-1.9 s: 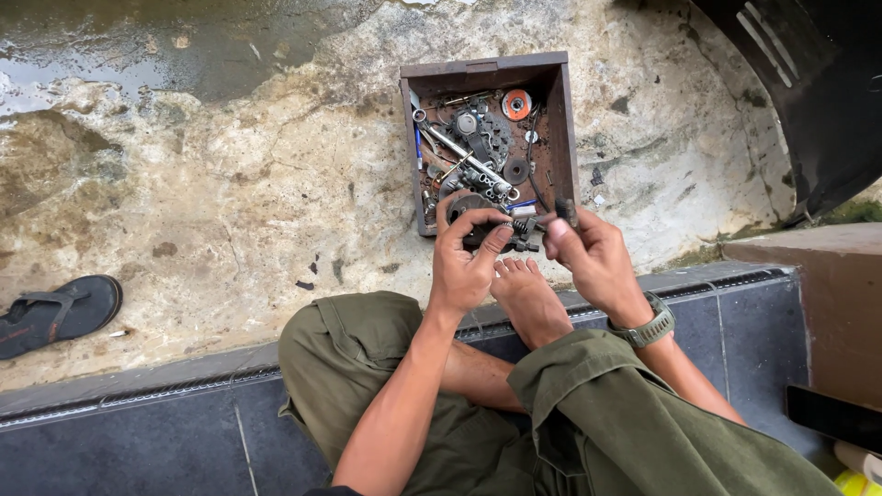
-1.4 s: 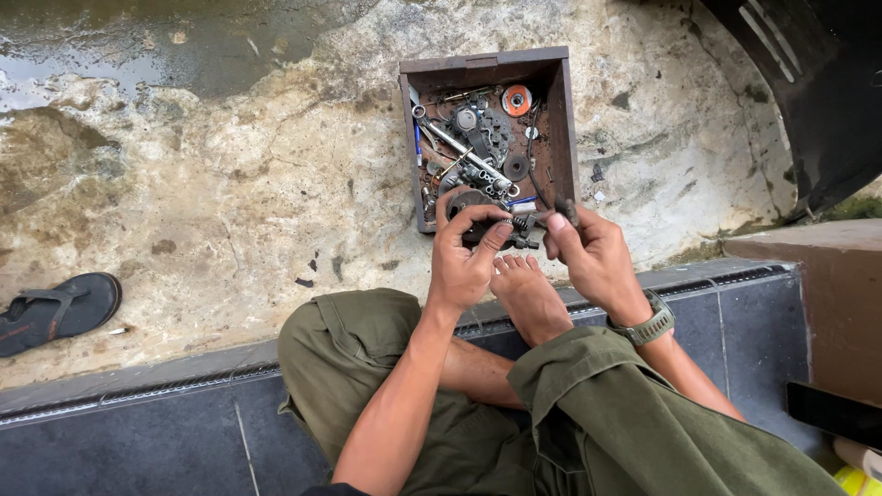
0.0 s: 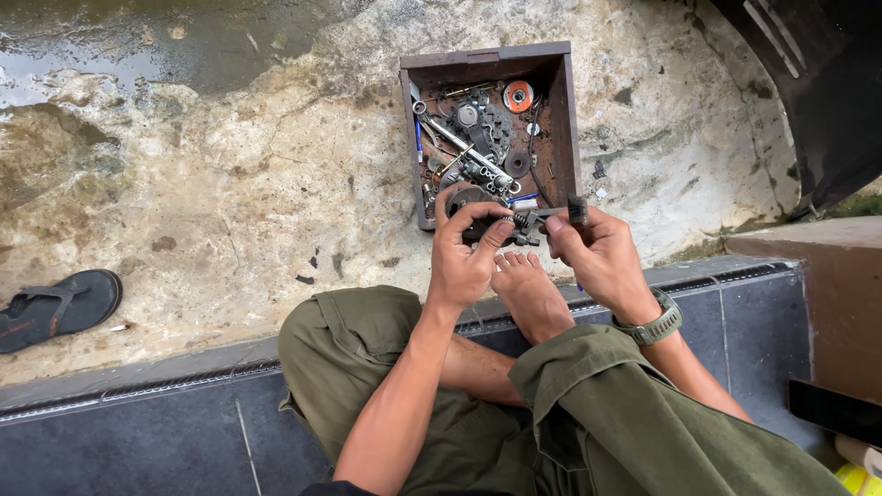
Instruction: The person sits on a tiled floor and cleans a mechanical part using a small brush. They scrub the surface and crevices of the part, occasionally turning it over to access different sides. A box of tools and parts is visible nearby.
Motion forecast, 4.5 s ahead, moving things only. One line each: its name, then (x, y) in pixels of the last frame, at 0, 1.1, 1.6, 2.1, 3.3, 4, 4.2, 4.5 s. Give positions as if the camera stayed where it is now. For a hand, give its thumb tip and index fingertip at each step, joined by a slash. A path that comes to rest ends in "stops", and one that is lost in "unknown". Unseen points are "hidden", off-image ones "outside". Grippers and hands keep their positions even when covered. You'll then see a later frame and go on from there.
left hand: (508, 220)/(507, 214) (508, 222)/(507, 214) (508, 222)/(506, 214) (508, 222)/(506, 212) (526, 232)/(518, 213) (492, 214)/(501, 204) stops
right hand: (554, 219)/(548, 230) (549, 227)/(551, 216) (549, 222)/(543, 225) (560, 230)/(562, 212) (542, 227)/(537, 217) (557, 216)/(558, 205) stops

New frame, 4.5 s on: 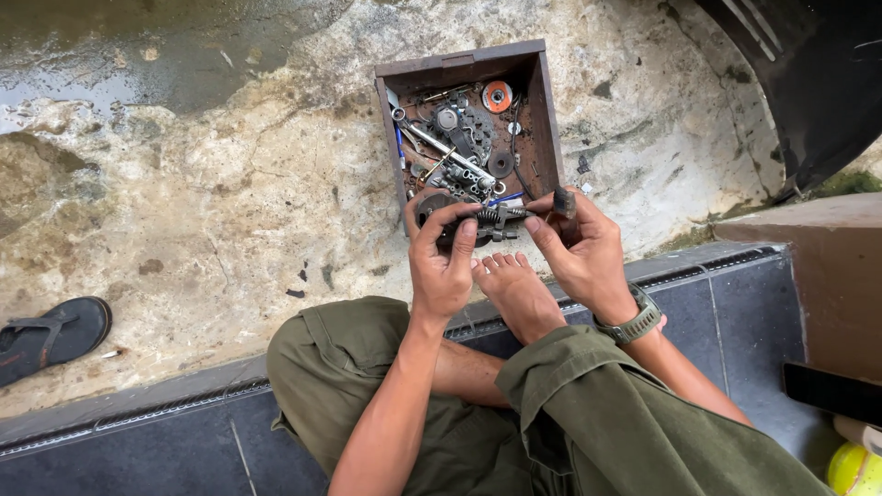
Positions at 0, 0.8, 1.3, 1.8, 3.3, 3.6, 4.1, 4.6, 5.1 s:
right hand: (531, 214)/(532, 202) (536, 213)/(533, 209) (533, 217)/(531, 210) (539, 202)/(534, 234) (535, 226)/(538, 215) (535, 229)/(538, 209) (537, 227)/(539, 210) (535, 227)/(537, 215) (539, 226)/(540, 217)

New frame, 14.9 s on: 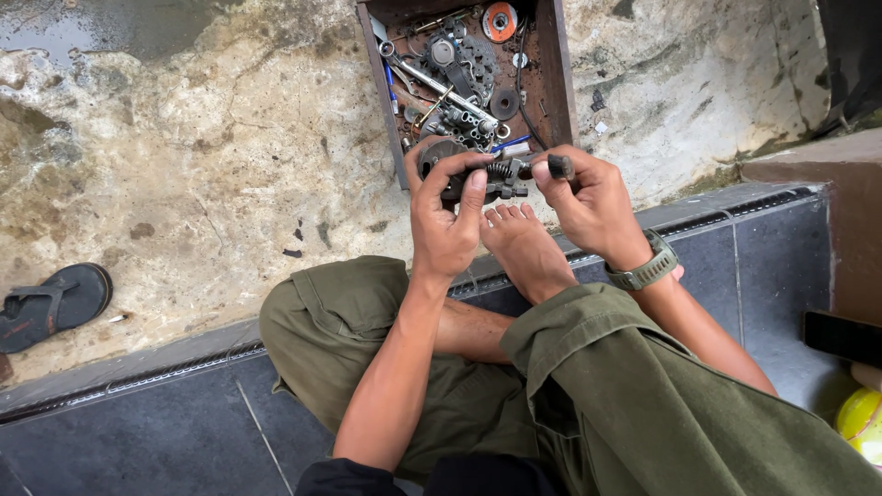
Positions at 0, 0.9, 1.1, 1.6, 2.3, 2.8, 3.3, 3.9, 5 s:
grey metal mechanical part with spring and lever: (478, 169) (476, 168) (482, 154) (470, 147) (462, 140) (463, 144) (463, 149) (468, 165) (466, 160)
left hand: (477, 172)/(485, 157) (472, 170)/(469, 135) (475, 156)/(441, 97) (469, 145)/(425, 104) (463, 137)/(420, 98) (471, 143)/(425, 114) (468, 149)/(429, 114) (481, 159)/(447, 146) (476, 164)/(418, 130)
right hand: (542, 162)/(530, 174) (536, 159)/(525, 164) (546, 149)/(533, 153) (526, 160)/(523, 166) (509, 162)/(508, 170) (513, 159)/(510, 160) (517, 163)/(516, 172) (521, 156)/(521, 182) (507, 189)/(508, 181)

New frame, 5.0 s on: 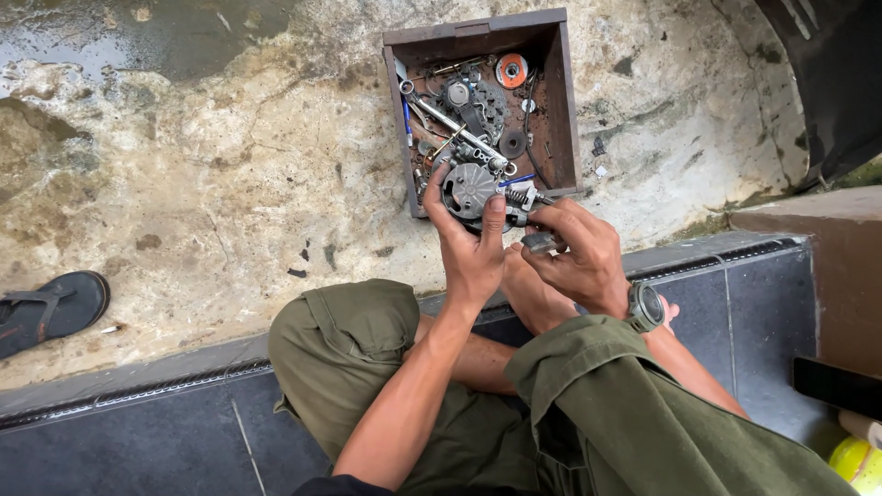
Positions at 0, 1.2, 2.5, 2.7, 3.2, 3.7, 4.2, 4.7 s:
small blue-handled brush: hidden (576, 230) (580, 225) (583, 223) (592, 229) (601, 235) (599, 222) (598, 209)
left hand: (498, 200)/(443, 165) (494, 203)/(440, 167) (484, 201)/(431, 167) (484, 203)/(433, 167) (478, 195)/(416, 154) (478, 190)/(432, 160) stops
right hand: (523, 225)/(525, 218) (526, 233)/(524, 225) (529, 229)/(524, 221) (525, 232)/(525, 224) (563, 242)/(577, 210) (552, 220)/(555, 216) (545, 216)/(545, 212) (547, 215)/(551, 208)

